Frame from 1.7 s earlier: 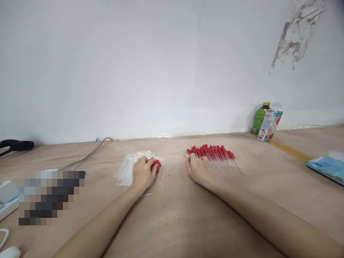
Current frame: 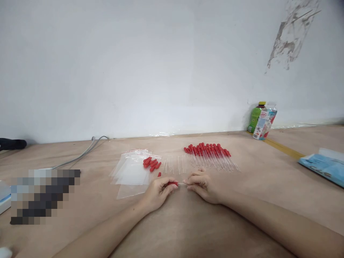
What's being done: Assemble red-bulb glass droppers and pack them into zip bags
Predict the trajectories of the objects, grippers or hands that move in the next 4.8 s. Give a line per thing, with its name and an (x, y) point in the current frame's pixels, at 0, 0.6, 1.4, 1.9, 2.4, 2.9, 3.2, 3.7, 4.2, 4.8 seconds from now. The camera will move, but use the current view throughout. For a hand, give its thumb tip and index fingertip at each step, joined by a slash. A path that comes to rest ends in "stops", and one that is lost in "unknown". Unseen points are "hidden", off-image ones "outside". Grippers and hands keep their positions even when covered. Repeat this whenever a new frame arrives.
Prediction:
red rubber bulb: (173, 184) (173, 188) (188, 155) (187, 151) hidden hidden hidden hidden hidden hidden
glass dropper tube: (185, 184) (184, 187) (197, 165) hidden hidden hidden hidden hidden hidden hidden
red rubber bulb: hidden hidden hidden hidden (156, 166) (161, 171) (171, 180) (171, 182) (173, 187) (174, 188)
glass dropper tube: hidden hidden hidden hidden (182, 165) (183, 163) (188, 174) (183, 182) (183, 186) (183, 187)
left hand: (176, 185)/(179, 186) (179, 190)/(180, 191) (171, 183)/(173, 178) (166, 176)/(167, 173) (158, 172)/(156, 174) (162, 173)/(165, 168) (174, 180)/(176, 181) (177, 184)/(178, 185) (177, 188)/(180, 190) (178, 189)/(179, 190)
right hand: (189, 186)/(187, 188) (189, 187)/(187, 190) (196, 164)/(198, 171) (192, 153)/(195, 156) (184, 160)/(185, 158) (184, 161)/(185, 163) (194, 177)/(190, 177) (190, 185)/(186, 185) (189, 187)/(186, 189) (189, 186)/(188, 191)

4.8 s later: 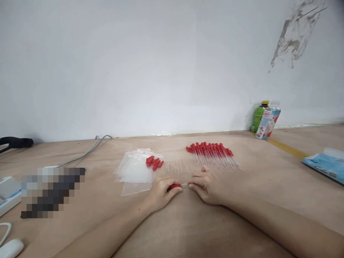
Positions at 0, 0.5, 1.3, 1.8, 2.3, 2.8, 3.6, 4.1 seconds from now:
red rubber bulb: (176, 186) (176, 186) (203, 146) hidden hidden hidden hidden hidden
red rubber bulb: hidden hidden hidden (158, 164) (157, 164) (174, 182) stops
glass dropper tube: hidden hidden hidden (182, 164) (192, 163) (188, 175) (185, 182) (185, 182)
left hand: (181, 187)/(182, 188) (181, 187)/(183, 188) (176, 183)/(178, 183) (163, 168)/(162, 167) (160, 165)/(161, 164) (177, 184)/(178, 183) stops
right hand: (192, 185)/(191, 189) (188, 185)/(189, 193) (201, 149)/(205, 153) (184, 160)/(187, 162) (193, 165)/(194, 168) (195, 177)/(190, 174) (191, 185)/(187, 185) (193, 183)/(190, 183)

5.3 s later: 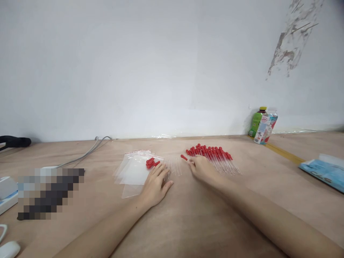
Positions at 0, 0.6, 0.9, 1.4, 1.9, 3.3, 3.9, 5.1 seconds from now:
red rubber bulb: hidden hidden (159, 170) (166, 170) (173, 175) (177, 176) (178, 179) hidden
glass dropper tube: hidden (177, 168) (175, 168) (184, 170) (184, 176) (183, 176) (182, 178) hidden
left hand: (171, 182)/(171, 170) (167, 174)/(166, 168) (158, 167)/(157, 166) (165, 171)/(167, 168) (173, 176)/(177, 176) (174, 179)/(180, 175) (177, 181)/(181, 176) (158, 167)/(159, 164)
right hand: (190, 162)/(190, 167) (179, 162)/(182, 163) (177, 165)/(180, 166) (191, 173)/(186, 171) (190, 180)/(183, 176) (192, 177)/(185, 177) (188, 180)/(181, 180) (175, 164)/(180, 165)

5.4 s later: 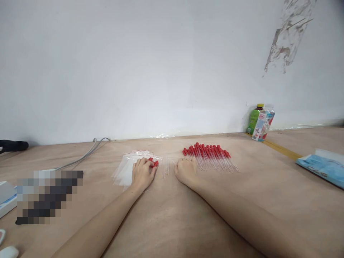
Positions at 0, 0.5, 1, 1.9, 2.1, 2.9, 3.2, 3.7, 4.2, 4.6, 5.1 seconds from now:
red rubber bulb: (155, 164) (173, 185) (175, 180) (176, 183) (176, 182) (177, 183) (184, 157) (186, 150) hidden hidden hidden
glass dropper tube: (175, 166) (189, 175) (186, 179) (185, 183) (184, 182) (183, 183) (192, 163) hidden hidden hidden hidden
red rubber bulb: hidden hidden hidden hidden hidden hidden (155, 164) (155, 164) (155, 164) (155, 164) (171, 179)
glass dropper tube: hidden hidden hidden hidden hidden hidden hidden hidden (167, 169) (168, 168) (192, 173)
left hand: (156, 166)/(154, 166) (176, 189)/(174, 185) (177, 180)/(180, 181) (179, 185)/(180, 185) (178, 185)/(180, 183) (179, 186)/(183, 183) (177, 186)/(180, 178) (178, 187)/(183, 185) (162, 169)/(164, 168) (154, 165)/(155, 164) (171, 179)/(174, 179)
right hand: (177, 165)/(180, 166) (196, 175)/(194, 177) (194, 181)/(188, 180) (192, 183)/(188, 183) (191, 183)/(186, 182) (186, 185)/(180, 184) (192, 162)/(193, 167) (188, 151)/(191, 152) (166, 163)/(172, 164) (168, 162)/(172, 165) (195, 173)/(195, 175)

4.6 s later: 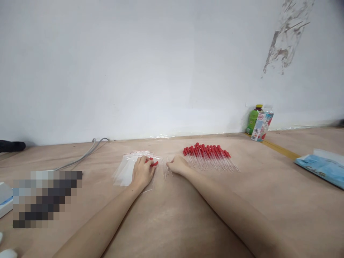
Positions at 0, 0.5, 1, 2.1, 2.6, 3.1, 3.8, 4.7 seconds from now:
red rubber bulb: (155, 164) (172, 179) (174, 176) (177, 185) (181, 178) (190, 148) hidden hidden
glass dropper tube: (168, 168) (193, 173) (186, 175) (186, 184) (189, 177) hidden hidden hidden
red rubber bulb: hidden hidden hidden hidden hidden hidden (147, 164) (177, 182)
glass dropper tube: hidden hidden hidden hidden hidden hidden (168, 168) (191, 170)
left hand: (155, 165)/(155, 164) (171, 180)/(175, 179) (176, 177)/(177, 177) (180, 186)/(182, 185) (178, 183)/(180, 174) (178, 186)/(182, 179) (150, 164)/(149, 160) (174, 184)/(177, 176)
right hand: (169, 163)/(172, 165) (195, 173)/(196, 175) (194, 177)/(188, 174) (190, 183)/(189, 186) (191, 176)/(192, 179) (191, 151)/(192, 150) (169, 162)/(173, 163) (199, 174)/(192, 170)

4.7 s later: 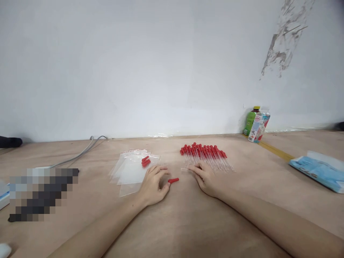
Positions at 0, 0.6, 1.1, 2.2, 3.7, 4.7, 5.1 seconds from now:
red rubber bulb: (173, 181) (173, 176) (174, 180) (175, 182) (173, 184) (182, 152) (182, 152)
glass dropper tube: (187, 169) (184, 175) (182, 180) (182, 182) (179, 184) hidden hidden
left hand: (170, 183)/(173, 175) (173, 178)/(177, 176) (176, 181)/(178, 182) (176, 185)/(179, 180) (177, 186)/(177, 186) (172, 181)/(176, 181) (147, 163)/(147, 163)
right hand: (195, 173)/(188, 169) (188, 177)/(186, 177) (187, 180)/(183, 180) (185, 182)/(181, 182) (180, 184)/(180, 186) (178, 154)/(181, 156) (161, 163)/(165, 164)

